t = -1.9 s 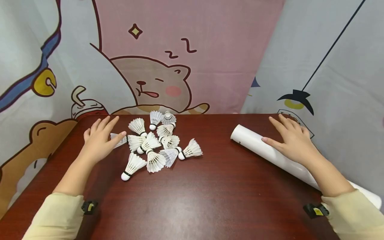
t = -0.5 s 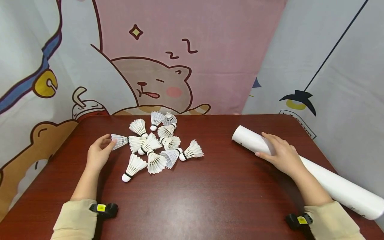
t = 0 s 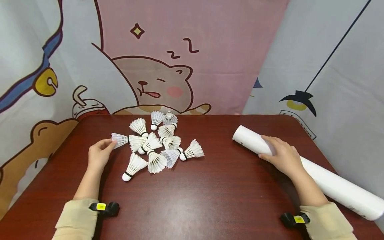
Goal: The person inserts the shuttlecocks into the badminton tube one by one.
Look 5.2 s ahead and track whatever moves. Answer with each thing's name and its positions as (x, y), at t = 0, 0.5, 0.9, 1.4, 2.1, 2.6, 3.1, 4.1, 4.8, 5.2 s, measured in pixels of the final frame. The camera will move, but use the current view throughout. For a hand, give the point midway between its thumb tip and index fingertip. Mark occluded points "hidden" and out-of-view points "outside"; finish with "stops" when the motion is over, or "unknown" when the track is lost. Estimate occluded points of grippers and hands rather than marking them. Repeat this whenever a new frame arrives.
white badminton tube: (306, 171) (305, 172) (306, 171) (304, 168) (298, 166) (290, 166) (286, 168) (282, 169) stops
white plastic shuttlecock: (121, 140) (120, 140) (118, 138) (119, 133) (142, 128) (166, 132) (185, 134) (209, 141) (211, 141) hidden
left hand: (118, 141) (117, 141) (115, 139) (115, 134) (135, 129) (160, 133) (180, 136) (213, 147) (215, 150) (216, 155)
right hand: (265, 145) (266, 147) (267, 146) (265, 146) (261, 147) (256, 152) (253, 157) (249, 160) (249, 162) (248, 164)

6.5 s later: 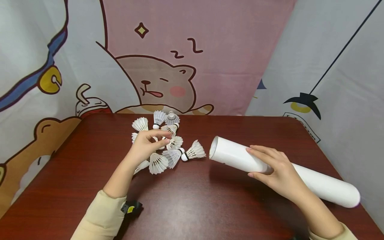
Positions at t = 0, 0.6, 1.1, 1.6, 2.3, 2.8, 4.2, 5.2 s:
white plastic shuttlecock: (173, 157) (173, 157) (175, 158) (174, 157) (179, 152) (193, 153) (209, 154) hidden
ruffled white feather shuttlecock: (194, 151) (194, 151) (194, 151) (195, 153) (195, 174) stops
left hand: (174, 138) (173, 151) (177, 153) (175, 149) (179, 141) (189, 140) (214, 146) (209, 145)

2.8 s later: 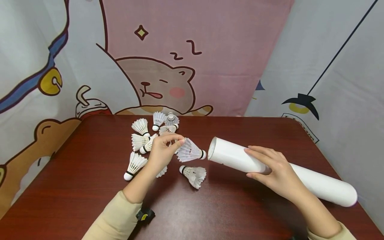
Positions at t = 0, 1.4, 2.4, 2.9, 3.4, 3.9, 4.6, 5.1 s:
white plastic shuttlecock: (191, 151) (207, 153) hidden hidden hidden hidden hidden hidden
left hand: (189, 141) (213, 147) (207, 146) (184, 133) (152, 124) (136, 125) (135, 132) (139, 136)

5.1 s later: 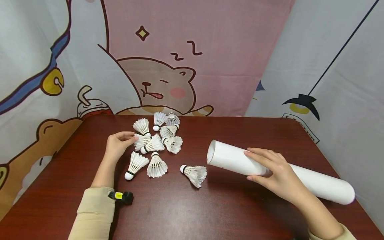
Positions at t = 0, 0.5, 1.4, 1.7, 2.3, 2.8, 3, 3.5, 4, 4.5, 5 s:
white badminton tube: (281, 173) (281, 172) (281, 172) (281, 172) (281, 172) (281, 172) (281, 173) (281, 173) (278, 174) stops
white feather shuttlecock: (142, 141) (142, 139) (145, 130) (154, 128) (180, 137) (196, 147) (199, 149) (203, 153) (204, 154) hidden hidden
left hand: (140, 136) (139, 135) (138, 126) (147, 124) (173, 133) (190, 143) (195, 146) (202, 153) (210, 160) (212, 166) (207, 163)
right hand: (252, 167) (252, 167) (251, 167) (251, 167) (251, 167) (251, 167) (251, 167) (249, 168) (246, 170) stops

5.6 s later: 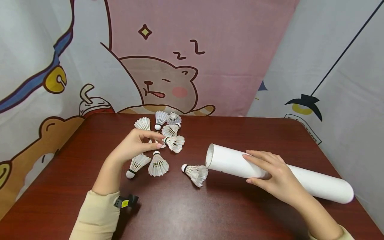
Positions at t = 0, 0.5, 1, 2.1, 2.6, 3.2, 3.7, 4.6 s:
white feather shuttlecock: (138, 165) (138, 165) (137, 165) (138, 156) (155, 145) (174, 145) (189, 148) (202, 151)
left hand: (166, 143) (149, 145) (145, 152) (140, 147) (152, 137) (170, 138) (185, 142) (199, 153)

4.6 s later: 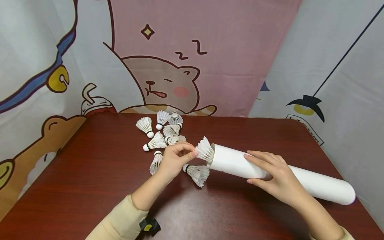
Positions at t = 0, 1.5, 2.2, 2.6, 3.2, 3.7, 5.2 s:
white feather shuttlecock: (205, 151) (207, 161) hidden hidden hidden hidden hidden
white feather shuttlecock: (156, 163) (156, 163) (156, 163) (156, 163) (161, 165) (159, 163) (175, 154)
left hand: (201, 153) (209, 165) (180, 144) (171, 152) (166, 160) (163, 159) (174, 143)

